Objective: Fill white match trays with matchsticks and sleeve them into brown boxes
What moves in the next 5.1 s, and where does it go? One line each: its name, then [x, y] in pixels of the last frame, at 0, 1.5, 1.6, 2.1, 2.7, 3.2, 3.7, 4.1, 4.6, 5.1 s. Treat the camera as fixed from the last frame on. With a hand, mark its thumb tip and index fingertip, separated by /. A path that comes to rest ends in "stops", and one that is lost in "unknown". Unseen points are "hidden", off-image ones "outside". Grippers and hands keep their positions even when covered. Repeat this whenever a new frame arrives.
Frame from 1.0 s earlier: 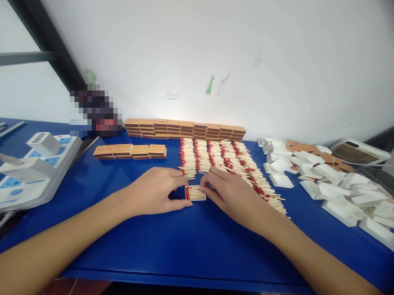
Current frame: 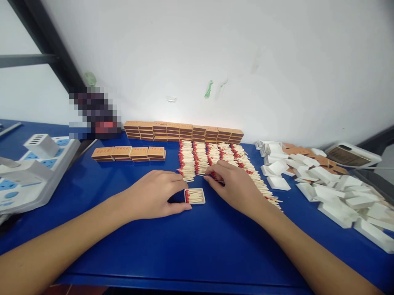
red-tipped matchstick: hidden hidden hidden hidden hidden hidden [203, 176] [202, 178] [193, 186] hidden
right hand: [208, 176]/[208, 179] [207, 175]/[208, 179] [207, 176]/[209, 180] [201, 190]/[200, 193] [206, 175]/[207, 178] [206, 173]/[207, 177] [208, 173]/[209, 176] [209, 175]/[211, 179] [201, 190]/[200, 194] [212, 178]/[213, 183]

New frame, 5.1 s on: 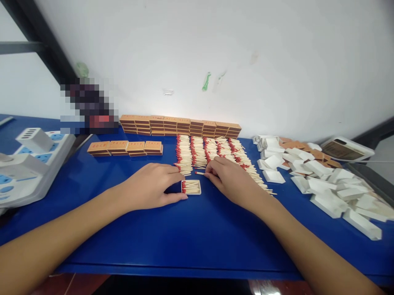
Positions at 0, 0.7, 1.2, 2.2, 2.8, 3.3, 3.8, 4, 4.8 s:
red-tipped matchstick: [201, 173] [192, 181] hidden hidden hidden hidden hidden hidden hidden
red-tipped matchstick: hidden hidden hidden hidden [200, 173] [189, 184] hidden hidden hidden
red-tipped matchstick: hidden hidden hidden hidden hidden hidden hidden [198, 170] [191, 184]
right hand: [208, 172]/[209, 177] [201, 181]/[201, 185] [198, 185]/[198, 189] [194, 188]/[189, 192] [206, 173]/[208, 177] [197, 185]/[198, 189] [205, 170]/[204, 172] [203, 170]/[204, 173] [197, 182]/[200, 185]

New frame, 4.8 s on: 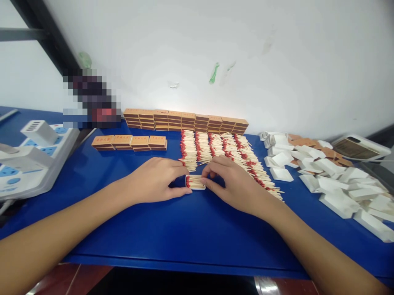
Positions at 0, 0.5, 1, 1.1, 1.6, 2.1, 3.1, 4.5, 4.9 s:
red-tipped matchstick: hidden hidden [202, 165] [202, 164] [194, 173] [194, 180] hidden hidden hidden
right hand: [202, 178]/[205, 181] [199, 179]/[202, 182] [206, 165]/[206, 167] [206, 164]/[204, 165] [201, 170]/[203, 175] [204, 180]/[204, 184] [206, 172]/[211, 176] [203, 171]/[207, 174] [200, 177]/[199, 180]

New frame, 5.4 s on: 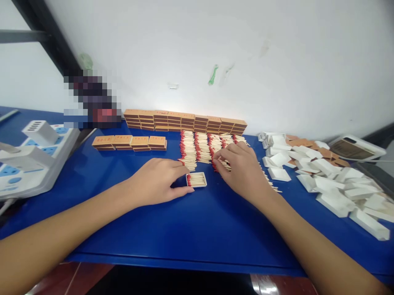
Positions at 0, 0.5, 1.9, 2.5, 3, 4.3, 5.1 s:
red-tipped matchstick: hidden hidden hidden [202, 165] [194, 176] hidden hidden
right hand: [217, 158]/[215, 160] [208, 162]/[209, 165] [202, 174]/[202, 179] [208, 163]/[210, 166] [201, 174]/[202, 177] [198, 178]/[200, 181] [207, 159]/[209, 162]

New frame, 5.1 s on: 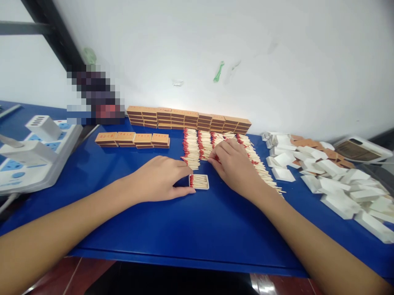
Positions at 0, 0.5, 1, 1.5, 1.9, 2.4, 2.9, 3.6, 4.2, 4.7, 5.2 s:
red-tipped matchstick: hidden [207, 162] [206, 163] [197, 176] hidden hidden hidden hidden hidden hidden hidden
red-tipped matchstick: hidden hidden hidden hidden hidden hidden hidden hidden hidden [205, 164] [195, 173]
right hand: [211, 157]/[212, 161] [213, 161]/[214, 164] [212, 162]/[215, 166] [202, 176]/[203, 178] [202, 177]/[201, 180] [201, 177]/[203, 181] [203, 179]/[203, 182] [204, 178]/[205, 181] [204, 176]/[204, 180] [210, 164]/[207, 168] [204, 174]/[198, 182]

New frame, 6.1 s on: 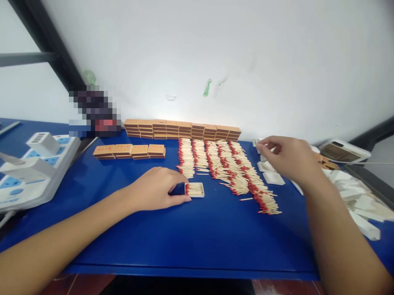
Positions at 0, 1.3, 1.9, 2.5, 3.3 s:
white match tray: [195, 190] [196, 190] [193, 181] [189, 165] [190, 195]
brown matchbox sleeve: [235, 129] [233, 130] [248, 119] [206, 160] [193, 190]
left hand: [190, 197]/[184, 190] [190, 198]/[184, 191] [188, 190]/[186, 178] [184, 174]/[183, 160] [195, 219]/[195, 177]
right hand: [257, 148]/[257, 150] [232, 129]/[234, 130] [249, 120]/[252, 126] [213, 158]/[214, 164] [198, 187]/[179, 177]

